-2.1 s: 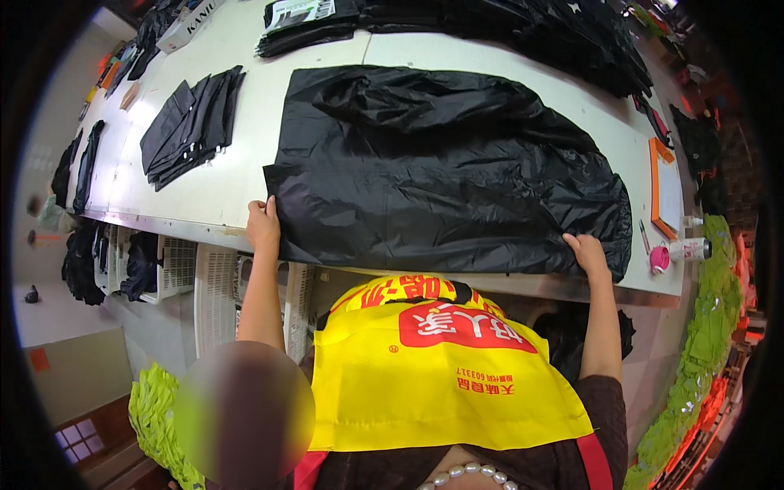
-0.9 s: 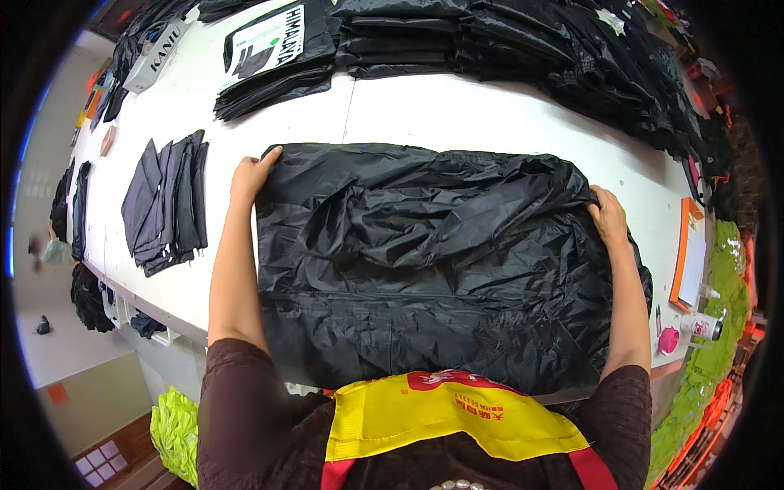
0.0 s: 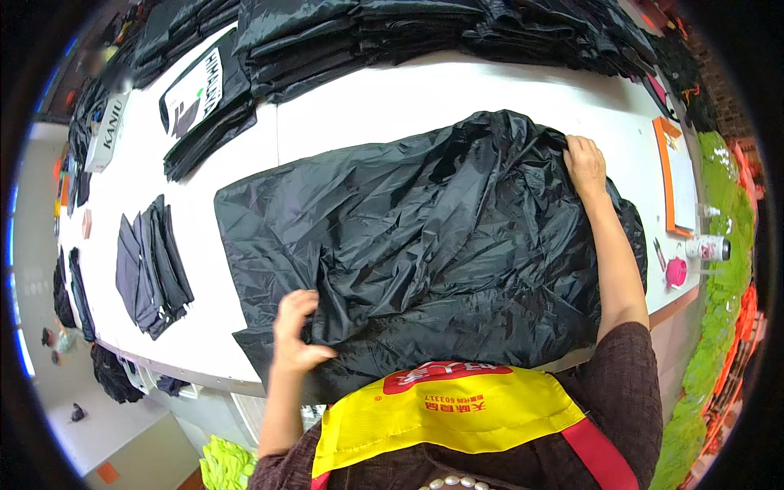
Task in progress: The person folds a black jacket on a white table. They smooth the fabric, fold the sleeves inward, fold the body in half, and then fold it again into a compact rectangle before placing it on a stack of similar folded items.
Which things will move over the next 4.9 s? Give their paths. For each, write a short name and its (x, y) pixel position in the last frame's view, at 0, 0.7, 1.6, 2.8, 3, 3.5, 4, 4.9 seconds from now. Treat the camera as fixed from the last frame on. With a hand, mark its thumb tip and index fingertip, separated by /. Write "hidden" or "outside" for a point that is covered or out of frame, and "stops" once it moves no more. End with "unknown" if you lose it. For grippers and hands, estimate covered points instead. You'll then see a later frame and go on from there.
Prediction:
black jacket: (429, 251) (439, 249) (400, 258) (402, 267) (399, 262) (404, 258) (448, 255) (455, 245)
left hand: (337, 343)/(315, 307) (265, 261)/(272, 241) (303, 290)/(298, 292) (219, 273)/(234, 269) (243, 258)/(271, 246) (266, 257)/(281, 249) (230, 271)/(252, 263) (195, 200)/(200, 194)
right hand: (568, 151)/(569, 137) (570, 143)/(562, 132) (449, 168)/(463, 125) (449, 166)/(463, 124) unknown

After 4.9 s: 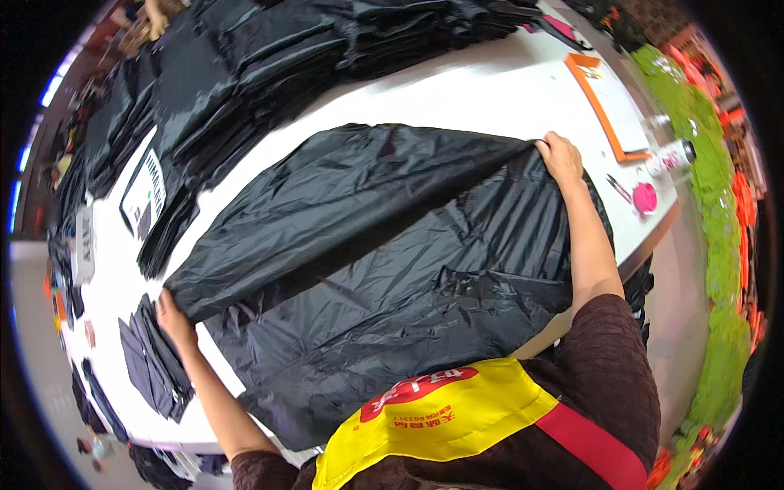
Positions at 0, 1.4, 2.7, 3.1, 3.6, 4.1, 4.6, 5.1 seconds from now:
black jacket: (392, 263) (350, 287) (380, 354) (421, 328) (393, 282) (369, 315) (422, 267) (425, 260)
left hand: (170, 291)/(174, 285) (217, 295)/(195, 298) (272, 433)/(265, 428) (264, 433)/(260, 422) (271, 384)/(266, 378) (267, 399)/(260, 379) (387, 299)/(374, 292) (394, 305)/(375, 316)
right hand: (536, 140)/(545, 140) (443, 155)/(445, 138) (533, 271)/(519, 264) (522, 293)/(515, 283) (444, 257)/(441, 228) (347, 368)/(324, 354) (357, 395)/(366, 378) (492, 3)/(490, 15)

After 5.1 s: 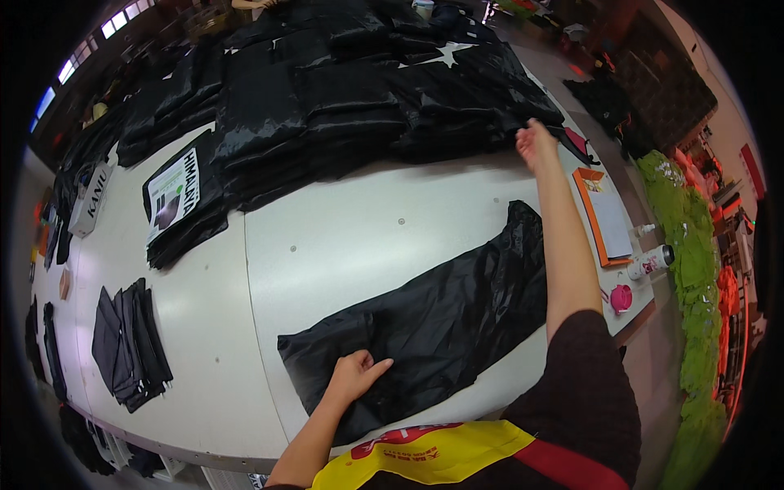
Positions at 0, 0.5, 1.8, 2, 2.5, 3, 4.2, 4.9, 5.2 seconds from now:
black jacket: (423, 331) (412, 329) (420, 302) (405, 311) (335, 375) (514, 302) (476, 324) (386, 356) (353, 361)
folded black pants: (500, 83) (492, 84) (470, 364) (470, 363) (451, 362) (396, 372) (385, 377) hidden hidden
left hand: (388, 364)/(368, 371) (382, 367)/(365, 376) (383, 364)/(368, 365) (384, 380)/(377, 372) (412, 395)/(412, 375) (419, 413)/(419, 395) (419, 384)/(401, 341) (437, 415)/(432, 387) (436, 479)/(443, 459)
right hand: (523, 118)/(518, 129) (525, 112)/(528, 120) (501, 313)/(513, 274) (524, 318)/(514, 312) (539, 322)/(516, 311) (456, 327)/(452, 320) (578, 243)/(567, 244) (340, 412)/(306, 384) (410, 417)/(385, 423)

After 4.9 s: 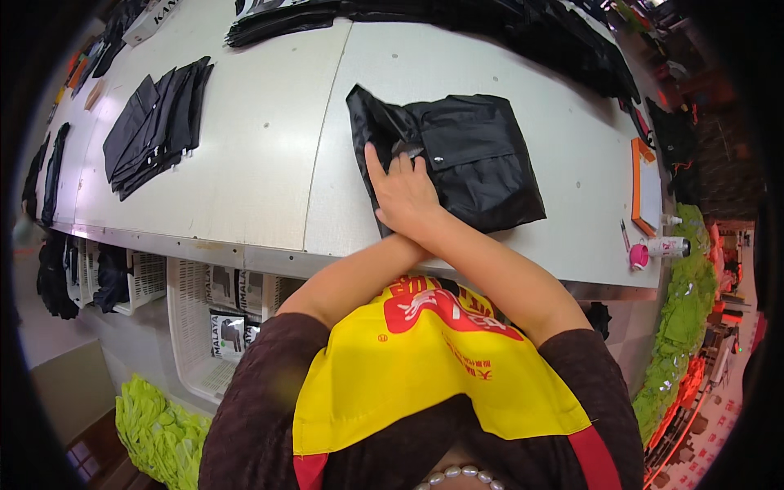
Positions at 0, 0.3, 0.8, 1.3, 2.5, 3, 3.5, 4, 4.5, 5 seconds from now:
black jacket: (459, 159) (430, 147) (394, 165) (404, 167) (442, 161) (499, 149) (498, 143) (501, 142) (453, 190) (451, 189)
black zip pouch with label: (130, 126) (130, 126) (130, 126) (130, 126) (130, 126) (131, 125) (225, 112) (361, 137) (353, 123) (360, 91)
left hand: (475, 250)/(475, 225) (476, 294)/(487, 276) (457, 211)/(455, 162) (377, 241)/(409, 221) (231, 103)/(236, 99) (155, 117)/(154, 118) (268, 149)/(271, 139) (375, 189)/(372, 175) (358, 158)/(358, 158) (379, 161)/(378, 155)
right hand: (385, 203)/(373, 150) (457, 231)/(430, 227) (443, 147)/(450, 131) (430, 152)/(455, 122) (458, 192)/(456, 137) (492, 145)/(507, 132) (496, 136)/(503, 123) (503, 140)/(507, 122) (474, 211)/(470, 160) (452, 198)/(463, 148)

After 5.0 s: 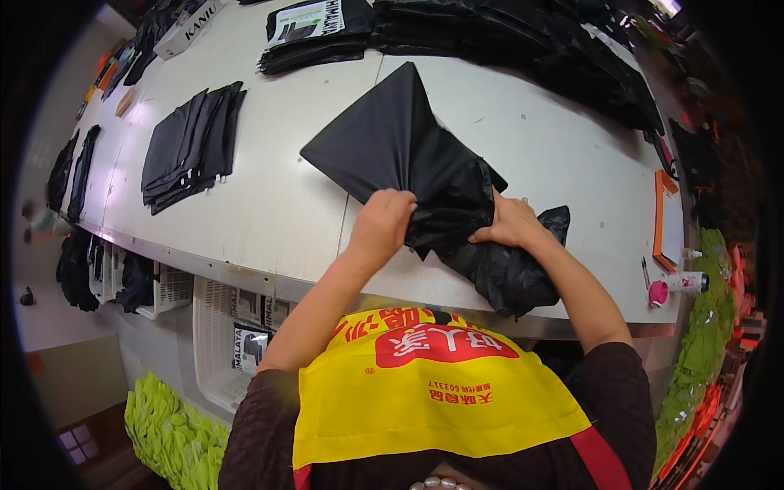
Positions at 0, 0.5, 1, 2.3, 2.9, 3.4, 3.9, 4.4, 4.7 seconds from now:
black jacket: (478, 233) (467, 239) (465, 235) (458, 255) (503, 291) (455, 252) (429, 197) (410, 155) (411, 199)
black zip pouch with label: (392, 141) (410, 137) (428, 128) (459, 138) (485, 191) (460, 173) (450, 150) (437, 134) (424, 153)
left hand: (409, 209)/(408, 203) (391, 213)/(384, 184) (388, 179)/(380, 165) (414, 221)/(415, 202) (405, 278)/(402, 274) (422, 280)/(423, 277) (436, 234)/(434, 238) (423, 222)/(421, 226) (418, 231)/(420, 243)
right hand: (478, 242)/(490, 190) (466, 236)/(488, 193) (462, 225)/(491, 185) (459, 213)/(467, 193) (484, 247)/(476, 221) (470, 185)/(459, 181) (438, 227)/(426, 190) (423, 171)/(407, 145) (431, 211)/(416, 192)

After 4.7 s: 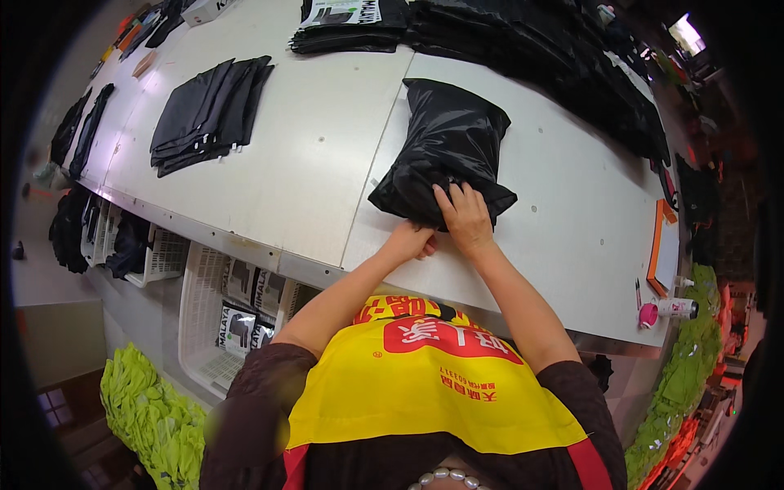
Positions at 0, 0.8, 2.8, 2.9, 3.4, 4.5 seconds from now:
black jacket: (429, 190) (462, 194) hidden hidden (444, 187) (441, 168)
black zip pouch with label: (450, 147) (452, 141) (442, 134) (442, 136) (447, 137) (452, 129)
left hand: (430, 223)/(429, 235) (394, 204)/(389, 207) (466, 172)/(460, 167) (461, 169)/(456, 165) (371, 196)/(379, 189) (415, 193)/(416, 206)
right hand: (446, 204)/(435, 184) (411, 190)/(404, 165) (461, 197)/(455, 189) (463, 195)/(456, 184) (430, 212)/(423, 179) (437, 192)/(428, 160)

